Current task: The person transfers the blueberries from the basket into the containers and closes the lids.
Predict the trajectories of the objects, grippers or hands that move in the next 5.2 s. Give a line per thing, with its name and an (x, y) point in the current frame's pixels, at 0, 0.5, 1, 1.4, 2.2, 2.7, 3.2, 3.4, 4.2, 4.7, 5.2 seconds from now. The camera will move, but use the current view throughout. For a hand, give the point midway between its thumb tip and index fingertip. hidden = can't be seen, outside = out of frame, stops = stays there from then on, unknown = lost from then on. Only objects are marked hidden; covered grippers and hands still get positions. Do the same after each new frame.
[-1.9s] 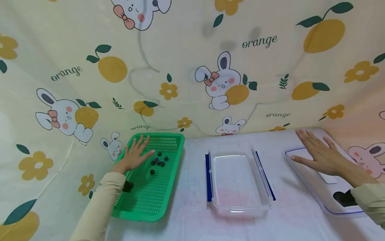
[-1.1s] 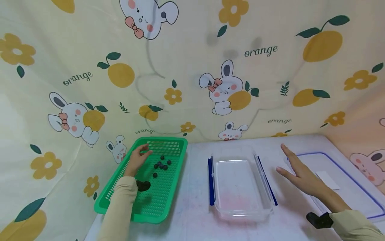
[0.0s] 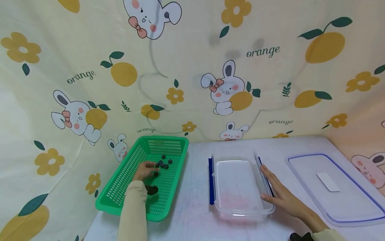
blueberry: (156, 174) (157, 174) (156, 167) (157, 162) (167, 150) (184, 147) (210, 141) (218, 141) (235, 140) (240, 144) (240, 150)
left hand: (161, 168) (162, 172) (160, 167) (160, 160) (172, 150) (189, 148) (214, 142) (222, 141) (240, 140) (244, 144) (244, 151)
right hand: (265, 180) (265, 179) (262, 177) (260, 175) (258, 179) stops

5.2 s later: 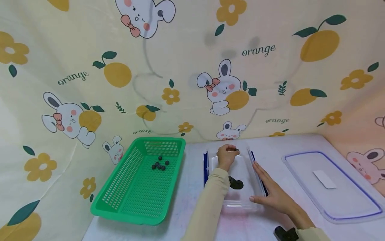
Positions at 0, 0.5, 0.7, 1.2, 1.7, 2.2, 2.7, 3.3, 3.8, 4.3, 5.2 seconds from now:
blueberry: (237, 150) (240, 159) (241, 162) stops
left hand: (241, 150) (244, 159) (244, 162) (244, 164) (244, 157) (244, 150) (243, 142) (223, 141) (206, 143) (179, 138) (155, 153)

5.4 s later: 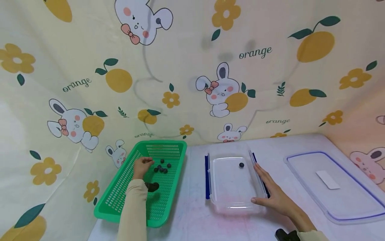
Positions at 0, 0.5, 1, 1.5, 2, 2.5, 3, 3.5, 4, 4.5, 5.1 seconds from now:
blueberry: (156, 170) (156, 170) (156, 170) (154, 162) (156, 156) (160, 147) (175, 139) (195, 142) (213, 142) (226, 141) (235, 143)
left hand: (156, 161) (160, 168) (159, 170) (158, 163) (160, 155) (165, 146) (180, 140) (200, 143) (218, 143) (230, 142) (240, 144)

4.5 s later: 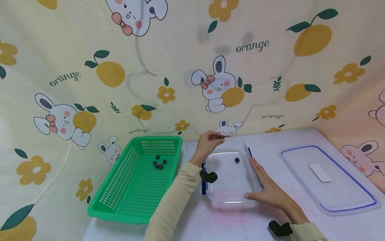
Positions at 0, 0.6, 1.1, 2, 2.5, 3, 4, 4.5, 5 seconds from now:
blueberry: (223, 137) (233, 139) (232, 147) (234, 156) stops
left hand: (226, 138) (236, 139) (235, 146) (236, 157) (234, 155) (236, 147) (229, 131) (218, 132) (203, 134)

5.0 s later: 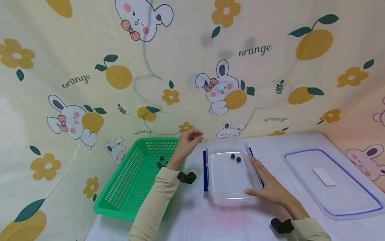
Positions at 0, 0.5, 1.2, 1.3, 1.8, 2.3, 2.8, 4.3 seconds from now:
blueberry: (161, 167) (161, 167) (161, 167) (161, 167) (161, 167) (161, 167) (161, 166) (163, 148)
left hand: (206, 136) (186, 138) (162, 147) (161, 148) (161, 156) (164, 165) (165, 167) (168, 148)

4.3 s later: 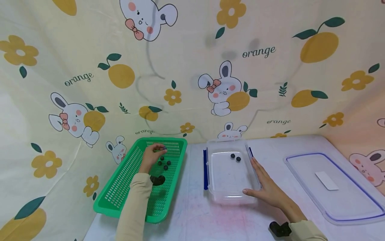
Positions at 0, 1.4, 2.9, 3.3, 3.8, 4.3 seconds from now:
blueberry: (165, 149) (194, 143) (227, 141) (227, 147) (232, 153) (233, 160)
left hand: (169, 149) (199, 143) (231, 141) (232, 148) (235, 153) (237, 161)

